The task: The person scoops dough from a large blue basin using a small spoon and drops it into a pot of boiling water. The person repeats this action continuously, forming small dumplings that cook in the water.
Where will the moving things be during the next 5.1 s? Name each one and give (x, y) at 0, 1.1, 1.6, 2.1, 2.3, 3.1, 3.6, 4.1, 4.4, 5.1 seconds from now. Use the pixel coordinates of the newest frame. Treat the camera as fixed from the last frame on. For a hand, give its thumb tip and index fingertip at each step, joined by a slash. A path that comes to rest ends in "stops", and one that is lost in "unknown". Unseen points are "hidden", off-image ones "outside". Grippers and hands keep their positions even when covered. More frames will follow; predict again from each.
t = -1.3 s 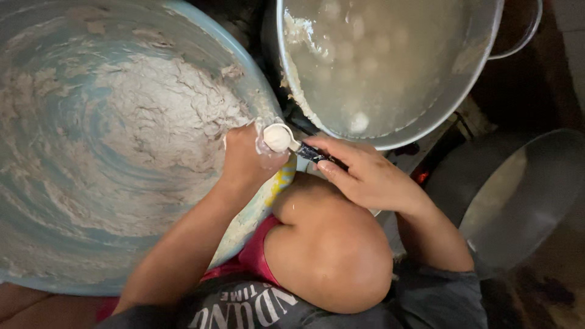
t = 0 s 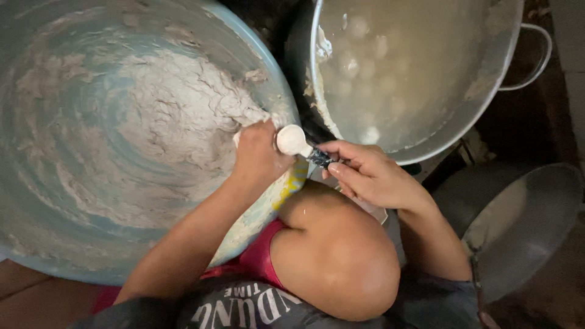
small black-handled spoon: (311, 153) (314, 137) (345, 82) (313, 136) (305, 144) (419, 35) (307, 139) (373, 54) (317, 132) (403, 50)
dough ball: hidden (275, 134) (333, 57) hidden hidden hidden hidden hidden hidden hidden
dough ball: hidden hidden hidden (273, 136) (284, 130) (396, 9) hidden hidden hidden hidden
dough ball: hidden hidden hidden hidden hidden hidden (287, 125) (343, 38) hidden hidden
dough ball: hidden hidden hidden hidden hidden hidden hidden hidden (273, 133) (392, 22)
left hand: (291, 147)/(277, 137) (293, 134)/(280, 133) (259, 124)/(249, 124) (290, 132)/(275, 131) (296, 139)/(287, 132) (267, 120)/(257, 105) (294, 133)/(285, 125) (269, 120)/(257, 120) (290, 131)/(277, 129) (249, 118)/(245, 114)
right hand: (333, 169)/(315, 152) (340, 157)/(330, 136) (357, 111)/(350, 91) (341, 153)/(332, 127) (327, 162)/(316, 139) (418, 65)/(430, 43) (331, 158)/(321, 134) (382, 81)/(382, 55) (342, 152)/(333, 122) (409, 81)/(410, 49)

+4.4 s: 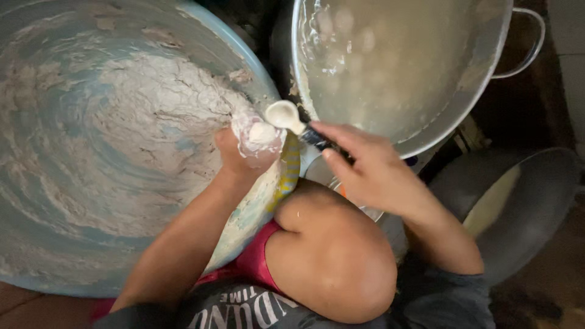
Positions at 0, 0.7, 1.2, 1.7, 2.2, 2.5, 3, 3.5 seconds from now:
small black-handled spoon: (305, 133) (391, 42) (311, 141) (389, 102) (325, 146) (314, 158) (410, 118) (308, 156)
dough ball: (262, 133) (378, 13) hidden hidden hidden hidden hidden hidden
dough ball: hidden hidden (279, 133) (385, 75) hidden hidden hidden hidden
dough ball: hidden hidden hidden hidden (276, 147) (293, 144) (387, 100) (387, 100)
left hand: (279, 131)/(266, 130) (237, 119)/(233, 115) (291, 137)/(282, 134) (251, 124)/(242, 124) (290, 137)/(280, 142) (290, 143)/(285, 133) (231, 122)/(232, 120) (293, 152)/(288, 143)
right hand: (332, 153)/(321, 121) (399, 73)/(399, 40) (334, 164)/(324, 134) (392, 137)/(394, 105) (348, 170)/(340, 142) (333, 175)/(316, 156) (414, 138)/(419, 114) (330, 176)/(316, 147)

